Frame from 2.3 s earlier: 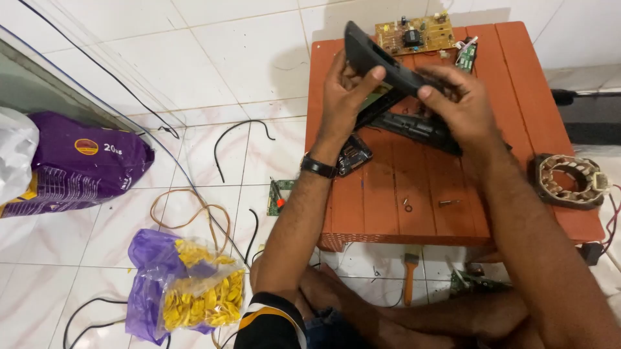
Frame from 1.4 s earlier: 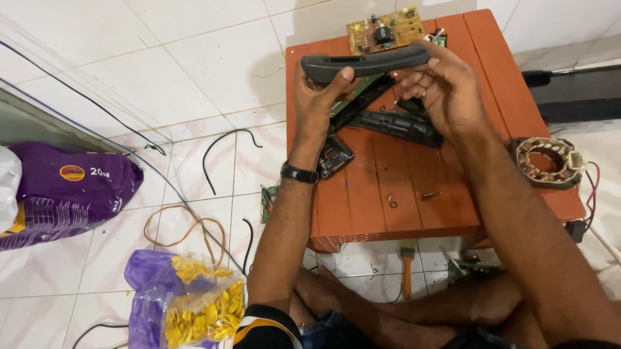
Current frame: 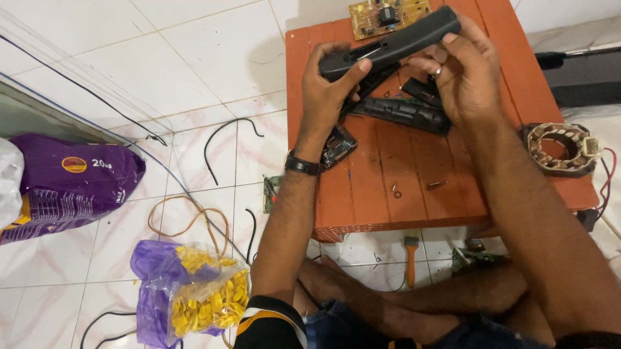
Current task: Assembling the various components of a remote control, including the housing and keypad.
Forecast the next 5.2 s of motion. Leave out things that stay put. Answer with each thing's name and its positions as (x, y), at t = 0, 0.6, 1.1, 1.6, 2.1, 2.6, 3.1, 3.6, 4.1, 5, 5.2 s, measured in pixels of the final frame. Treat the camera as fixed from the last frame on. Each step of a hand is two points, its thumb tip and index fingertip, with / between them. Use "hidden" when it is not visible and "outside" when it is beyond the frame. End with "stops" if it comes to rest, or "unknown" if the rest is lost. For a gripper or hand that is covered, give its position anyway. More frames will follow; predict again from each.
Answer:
black remote control: (390, 46) (410, 50) (414, 49) (412, 55) (409, 58) (403, 64) (404, 54) (401, 56) (402, 57) stops
left hand: (364, 66)/(349, 46) (393, 87)/(379, 59) (392, 85)/(383, 62) (402, 93)/(385, 62) (394, 91)/(382, 62) (386, 89)/(376, 50) (385, 85)/(377, 53) (391, 89)/(374, 62) (389, 92)/(376, 64) stops
right hand: (447, 39)/(439, 20) (418, 66)/(415, 41) (419, 63)/(416, 33) (438, 45)/(422, 37) (465, 46)/(428, 32) (458, 58)/(426, 35) (440, 69)/(424, 38) (411, 75)/(407, 59) (413, 75)/(412, 63) (413, 76)/(411, 62) (437, 63)/(419, 38)

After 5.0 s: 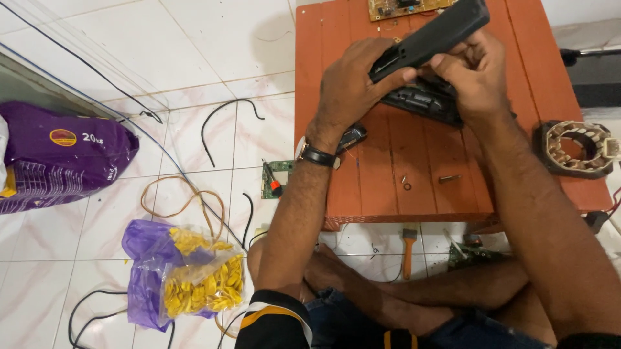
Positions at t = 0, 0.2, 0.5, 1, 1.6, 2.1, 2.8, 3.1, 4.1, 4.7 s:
black remote control: (429, 41) (427, 41) (428, 42) (426, 44) (427, 44) (427, 47) (426, 43) (428, 43) (418, 46) (405, 55)
left hand: (413, 76)/(397, 45) (412, 75)/(398, 47) (411, 75)/(399, 51) (409, 77)/(398, 57) (407, 76)/(398, 54) (408, 77)/(398, 54) (409, 75)/(399, 58) (406, 73)/(396, 51) (409, 78)/(396, 41) (404, 77)/(392, 32)
right hand: (436, 60)/(436, 44) (466, 45)/(449, 16) (486, 29)/outside (489, 25)/outside (490, 28)/(466, 6) (488, 34)/(460, 12) (465, 33)/(464, 5) (460, 37)/(463, 15) (427, 66)/outside (416, 72)/(433, 22)

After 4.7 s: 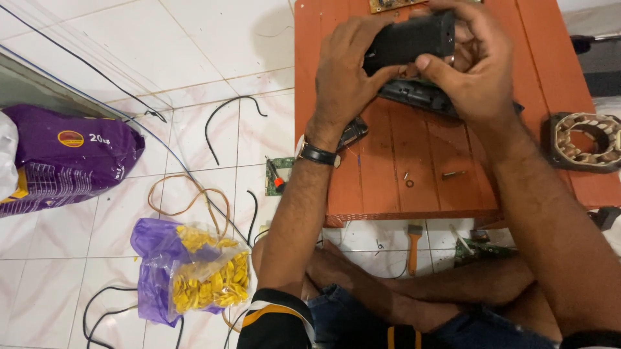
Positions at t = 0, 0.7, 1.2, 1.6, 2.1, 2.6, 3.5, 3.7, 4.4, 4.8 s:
black remote control: (408, 43) (417, 34) (415, 33) (418, 35) (420, 34) (422, 34) (427, 25) (417, 26) (396, 29) (393, 44)
left hand: (407, 67)/(394, 20) (388, 58)/(385, 26) (396, 54)/(396, 25) (398, 52)/(406, 22) (388, 53)/(408, 18) (391, 52)/(411, 17) (419, 60)/(395, 8) (420, 59)/(393, 9) (406, 44)/(399, 3) (415, 62)/(415, 13)
right hand: (419, 61)/(437, 7) (444, 42)/outside (467, 27)/outside (471, 24)/outside (476, 23)/outside (456, 31)/outside (478, 12)/outside (440, 40)/outside (426, 54)/(415, 24) (433, 53)/(429, 18)

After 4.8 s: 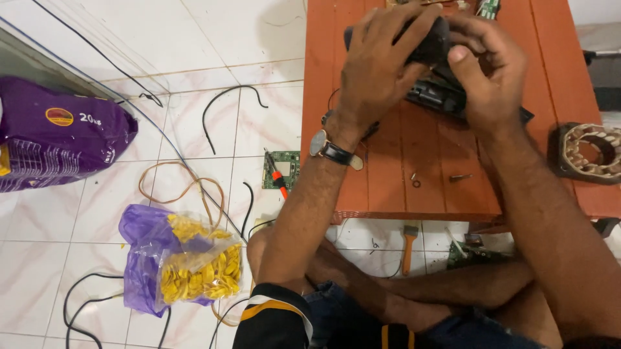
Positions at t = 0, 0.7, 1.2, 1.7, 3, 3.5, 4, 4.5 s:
black remote control: (412, 41) (402, 33) (410, 38) (417, 26) (411, 29) stops
left hand: (432, 61)/(439, 10) (425, 54)/(444, 24) (424, 62)/(441, 33) (380, 33)/outside (427, 55)/(410, 16) (424, 69)/(419, 25) (423, 68)/(413, 24) (419, 56)/(412, 28)
right hand: (453, 53)/(452, 17) (449, 58)/(446, 35) (436, 69)/(426, 37) (446, 51)/(434, 32) (436, 73)/(429, 28) (433, 70)/(436, 28) (440, 70)/(436, 29) (429, 71)/(432, 33)

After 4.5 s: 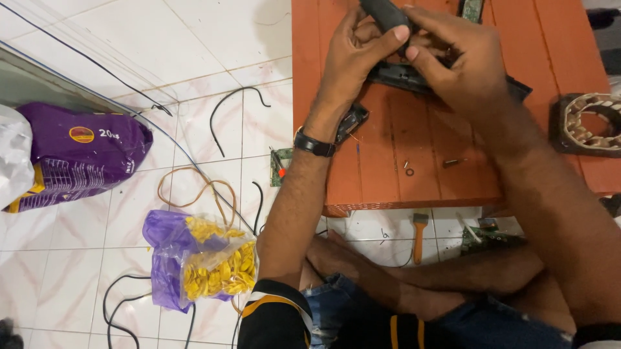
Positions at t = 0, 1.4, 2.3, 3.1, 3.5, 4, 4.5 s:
black remote control: (385, 14) (389, 23) (397, 31) (400, 31) (398, 34) (397, 36) (395, 41)
left hand: (399, 37)/(390, 8) (408, 45)/(387, 4) (400, 52)/(393, 17) (400, 41)/(404, 21) (400, 39)/(406, 13) (399, 41)/(400, 25) (398, 43)/(404, 35)
right hand: (411, 52)/(409, 11) (417, 51)/(402, 10) (412, 48)/(415, 36) (411, 50)/(407, 23) (414, 47)/(406, 18) (411, 53)/(404, 19) (410, 55)/(401, 29)

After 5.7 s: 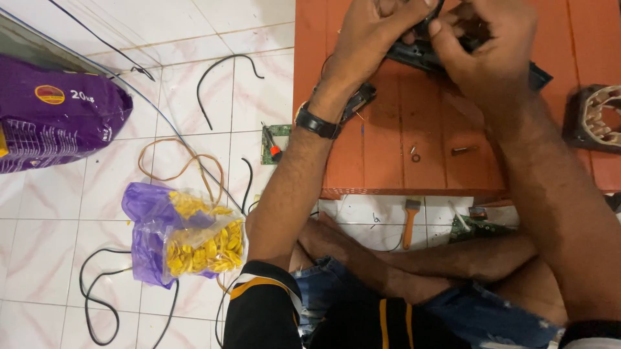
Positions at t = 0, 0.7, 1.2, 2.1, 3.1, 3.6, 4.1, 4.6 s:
black remote control: (427, 10) (429, 14) (430, 13) hidden (432, 4) outside (433, 14) (413, 97)
left hand: (427, 9)/(425, 20) (428, 10)/(420, 29) (429, 8)/(426, 22) (428, 10)/(415, 30) (446, 6)/(414, 23) (477, 10)/outside (478, 87)/(506, 24) (469, 160)/(493, 92)
right hand: (435, 25)/(448, 30) (430, 24)/(434, 11) (440, 24)/(441, 13) (431, 25)/(442, 10) (444, 23)/outside (471, 30)/outside (513, 57)/(475, 24) (499, 110)/(456, 90)

